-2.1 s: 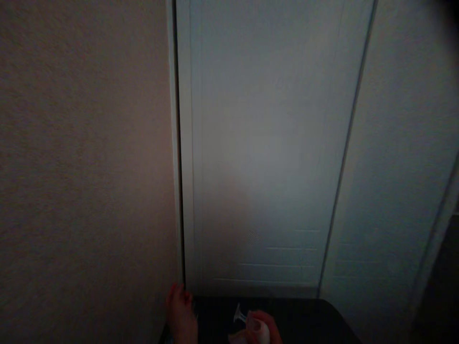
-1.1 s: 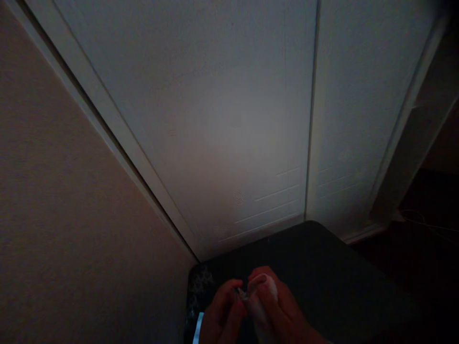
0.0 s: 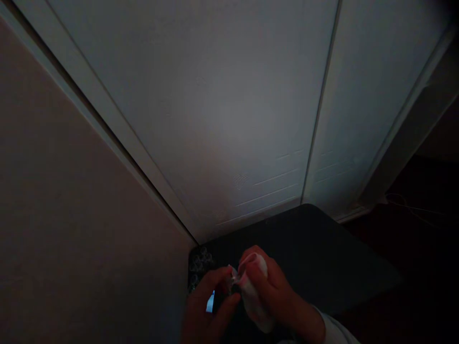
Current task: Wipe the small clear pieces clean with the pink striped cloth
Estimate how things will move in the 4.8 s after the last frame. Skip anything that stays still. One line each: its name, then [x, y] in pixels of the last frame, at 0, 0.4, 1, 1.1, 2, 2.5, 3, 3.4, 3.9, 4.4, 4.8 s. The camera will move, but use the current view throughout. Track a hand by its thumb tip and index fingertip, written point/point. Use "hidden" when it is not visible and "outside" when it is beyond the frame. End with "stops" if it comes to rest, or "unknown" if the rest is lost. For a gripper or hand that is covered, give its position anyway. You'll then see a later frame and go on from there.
small clear stemmed glass: [236, 278] [219, 284] [202, 296] [202, 295] [207, 295] [210, 301] [216, 316] [217, 310] [212, 318] [218, 308] [215, 301]
pink striped cloth: [255, 290] [238, 291] [214, 303] [213, 302] [219, 307] [224, 316] [235, 342] [233, 320] [232, 333] [234, 323] [231, 322]
left hand: [233, 293]/[232, 273] [214, 297]/[213, 278] [194, 298]/[199, 288] [196, 297]/[199, 286] [201, 293]/[206, 300] [205, 302]/[211, 291] [217, 320]/[218, 308] [210, 311]/[214, 296] [215, 325]/[218, 312] [214, 311]/[213, 295] [209, 303]/[207, 303]
right hand: [246, 261]/[241, 273] [221, 282]/[223, 276] [202, 307]/[204, 291] [203, 305]/[205, 291] [207, 292]/[211, 288] [208, 311]/[212, 301] [227, 283]/[225, 285] [241, 288]/[225, 281] [223, 291]/[220, 299] [224, 289]/[229, 302] [221, 292]/[225, 300]

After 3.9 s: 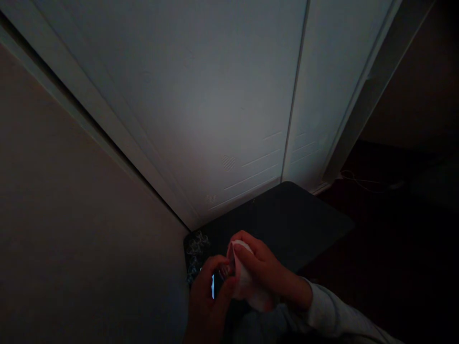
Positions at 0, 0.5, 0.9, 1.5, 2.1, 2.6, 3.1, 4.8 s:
small clear stemmed glass: [227, 270] [229, 263] [226, 257] [223, 252] [225, 257] [228, 263] [231, 263] [218, 260]
pink striped cloth: [246, 275] [247, 269] [244, 267] [241, 262] [244, 268] [246, 271] [247, 268] [230, 270]
left hand: [230, 274]/[230, 266] [226, 266]/[222, 256] [221, 260]/[218, 263] unknown
right hand: [233, 245]/[230, 255] [234, 244]/[239, 256] [232, 247]/[236, 254] [229, 257]/[231, 251] [230, 243]/[230, 253] [230, 243]/[236, 257] [234, 245]/[236, 258] [230, 249]/[223, 250]

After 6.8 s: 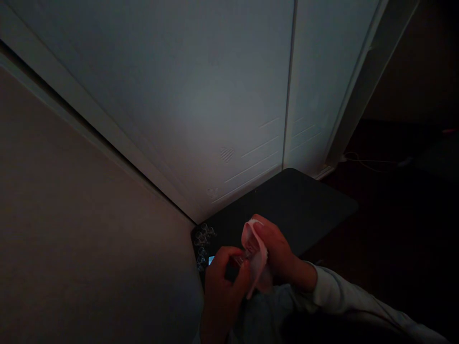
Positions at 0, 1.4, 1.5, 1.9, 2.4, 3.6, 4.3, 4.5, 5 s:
small clear stemmed glass: [246, 253] [222, 239] [219, 241] [215, 243] [219, 248] [228, 246] [238, 252] [239, 253] [235, 252]
pink striped cloth: [256, 256] [239, 269] [235, 260] [238, 257] [239, 253] [249, 259] [259, 270] [260, 267] [256, 262]
left hand: [244, 260]/[246, 261] [223, 245]/[222, 234] [222, 242]/[220, 238] [217, 240]/[215, 240] [222, 246]/[218, 240] [230, 246]/[225, 242] [243, 254]/[237, 246] [244, 255]/[238, 249] [242, 250]/[236, 245]
right hand: [253, 220]/[250, 241] [230, 245]/[217, 235] [226, 250]/[215, 237] [231, 225]/[219, 224] [229, 220]/[219, 221] [232, 225]/[236, 239] [235, 230]/[236, 247] stops

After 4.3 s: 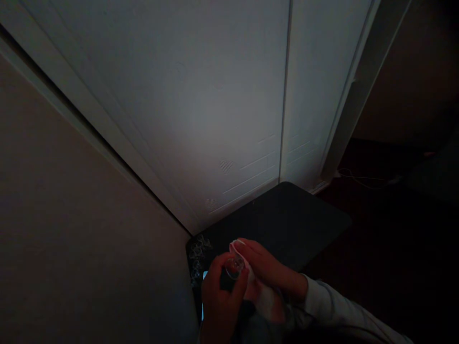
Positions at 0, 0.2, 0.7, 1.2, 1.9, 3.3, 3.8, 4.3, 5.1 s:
small clear stemmed glass: [235, 265] [236, 266] [233, 264] [222, 254] [229, 262] [235, 258] [241, 267] [237, 263] [238, 256]
pink striped cloth: [257, 284] [257, 281] [253, 276] [248, 269] [246, 265] [250, 265] [254, 274] [251, 275] [248, 265]
left hand: [240, 267]/[235, 258] [241, 268]/[236, 261] [240, 263]/[234, 258] [226, 258]/[223, 249] [234, 259]/[234, 246] [227, 258]/[225, 257] [243, 276]/[239, 279] [240, 274]/[237, 255] [238, 269]/[238, 250]
right hand: [233, 242]/[234, 259] [235, 241]/[236, 259] [235, 242]/[236, 257] [244, 230]/[239, 246] [243, 232]/[229, 238] [245, 238]/[239, 256] [241, 234]/[239, 257] [251, 228]/[238, 245] [250, 238]/[233, 243]

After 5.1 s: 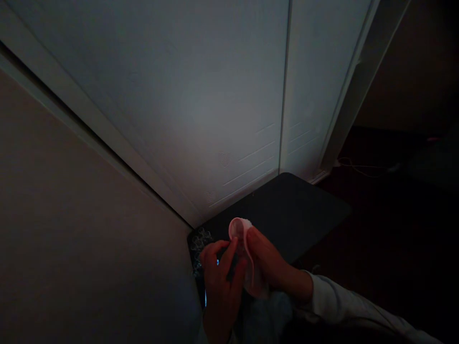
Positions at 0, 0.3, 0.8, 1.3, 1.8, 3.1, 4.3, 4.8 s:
small clear stemmed glass: [237, 247] [235, 244] [235, 245] [241, 251] [243, 251] [246, 256] [228, 248] [235, 248]
pink striped cloth: [247, 255] [245, 255] [244, 258] [253, 266] [256, 263] [261, 258] [248, 258] [251, 256]
left hand: [237, 259]/[237, 241] [234, 254]/[234, 241] [234, 252]/[232, 240] [237, 259]/[241, 244] [239, 266]/[233, 248] [250, 266]/[243, 247] [220, 249]/[223, 238] [230, 251]/[229, 240]
right hand: [249, 229]/[232, 234] [244, 230]/[230, 236] [243, 234]/[229, 233] [245, 238]/[236, 238] [251, 238]/[247, 235] [254, 241]/[246, 236] [244, 257]/[234, 225] [241, 256]/[241, 241]

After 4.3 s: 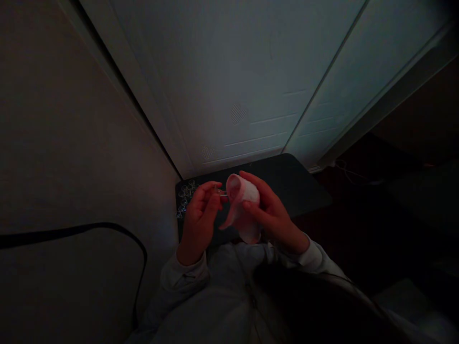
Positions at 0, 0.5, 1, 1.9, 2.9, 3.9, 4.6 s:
small clear stemmed glass: [225, 195] [233, 196] [233, 195] [231, 206] [234, 206] [229, 207] [225, 204]
pink striped cloth: [244, 207] [247, 207] [244, 210] [248, 231] [258, 227] [249, 229] [245, 224]
left hand: [217, 193]/[221, 186] [228, 198]/[228, 189] [226, 195]/[228, 189] [221, 200]/[228, 197] [226, 208]/[229, 196] [218, 203]/[222, 193] [217, 201]/[219, 193]
right hand: [240, 206]/[238, 175] [237, 204]/[240, 192] [252, 194]/[243, 173] [246, 216]/[237, 201] [244, 211]/[246, 207] [234, 211]/[232, 206] [233, 208]/[224, 202]

